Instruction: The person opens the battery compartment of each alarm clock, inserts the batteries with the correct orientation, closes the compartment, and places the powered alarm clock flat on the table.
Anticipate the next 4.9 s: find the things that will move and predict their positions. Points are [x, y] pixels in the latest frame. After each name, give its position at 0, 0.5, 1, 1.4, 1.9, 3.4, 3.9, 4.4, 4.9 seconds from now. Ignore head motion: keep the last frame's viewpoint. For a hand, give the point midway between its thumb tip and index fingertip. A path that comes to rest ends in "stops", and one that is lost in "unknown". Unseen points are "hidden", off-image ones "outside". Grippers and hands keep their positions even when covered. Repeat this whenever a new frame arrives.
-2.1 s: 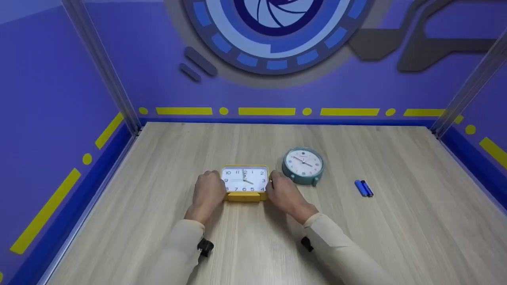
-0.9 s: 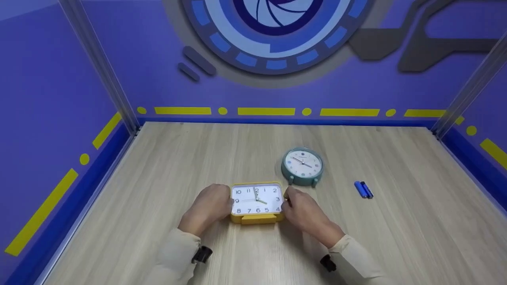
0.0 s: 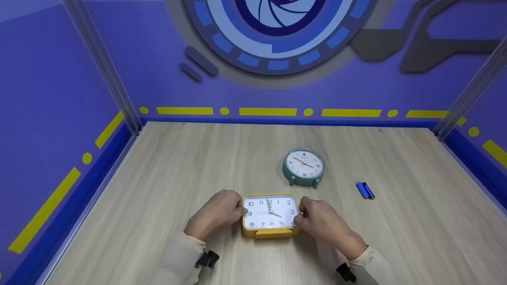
yellow rectangular alarm clock: [270, 215] [277, 218] [285, 219] [286, 219] [286, 219] [286, 206] [287, 204] stops
left hand: [245, 215] [250, 217] [259, 217] [260, 218] [260, 219] [264, 198] [267, 193] [276, 196] [287, 194]
right hand: [302, 218] [308, 222] [318, 222] [317, 220] [314, 217] [316, 206] [306, 212] [306, 212] [306, 198]

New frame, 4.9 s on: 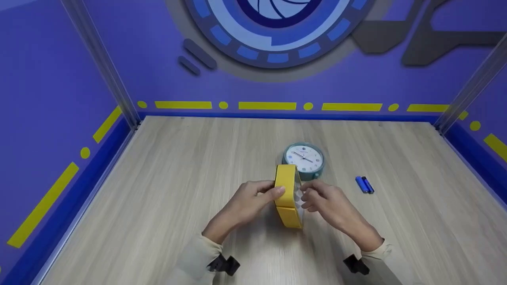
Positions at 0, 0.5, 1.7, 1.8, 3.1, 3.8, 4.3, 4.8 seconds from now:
yellow rectangular alarm clock: [288, 196] [291, 198] [295, 199] [295, 199] [303, 205] [302, 206] [299, 207] [299, 209]
left hand: [286, 188] [292, 189] [287, 198] [286, 198] [284, 214] [278, 210] [275, 209] [274, 208]
right hand: [306, 193] [303, 187] [308, 190] [312, 186] [325, 191] [331, 197] [329, 201] [328, 203]

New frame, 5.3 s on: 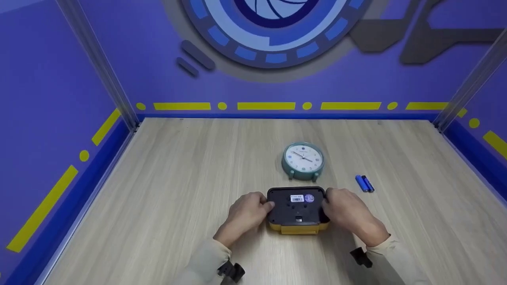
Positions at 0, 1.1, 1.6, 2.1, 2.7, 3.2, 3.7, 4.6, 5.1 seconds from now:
right hand: [329, 206] [326, 209] [323, 205] [303, 208] [299, 214] stops

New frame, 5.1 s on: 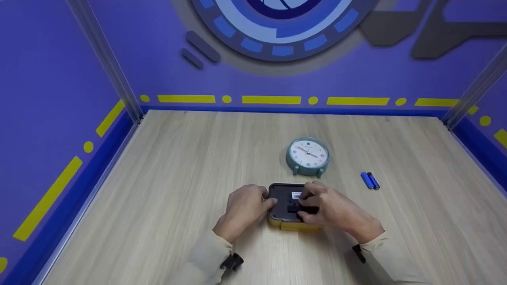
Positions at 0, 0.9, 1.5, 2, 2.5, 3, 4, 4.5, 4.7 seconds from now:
black battery compartment cover: [297, 208] [295, 208] [295, 207] [294, 207] [295, 206] [295, 207] [312, 200] [324, 197] [327, 195]
right hand: [302, 213] [300, 209] [301, 209] [302, 209] [303, 212] [304, 214] [321, 206] [332, 202] [336, 200]

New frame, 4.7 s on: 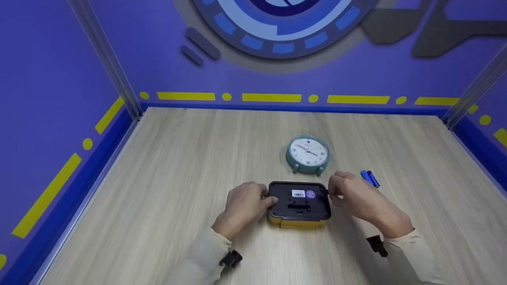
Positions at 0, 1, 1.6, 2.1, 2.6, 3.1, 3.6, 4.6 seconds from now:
black battery compartment cover: [327, 193] [333, 193] [333, 197] [332, 199] [332, 200] [337, 201] stops
right hand: [336, 198] [341, 199] [341, 201] [341, 203] [340, 205] [339, 197] [343, 187] [364, 175]

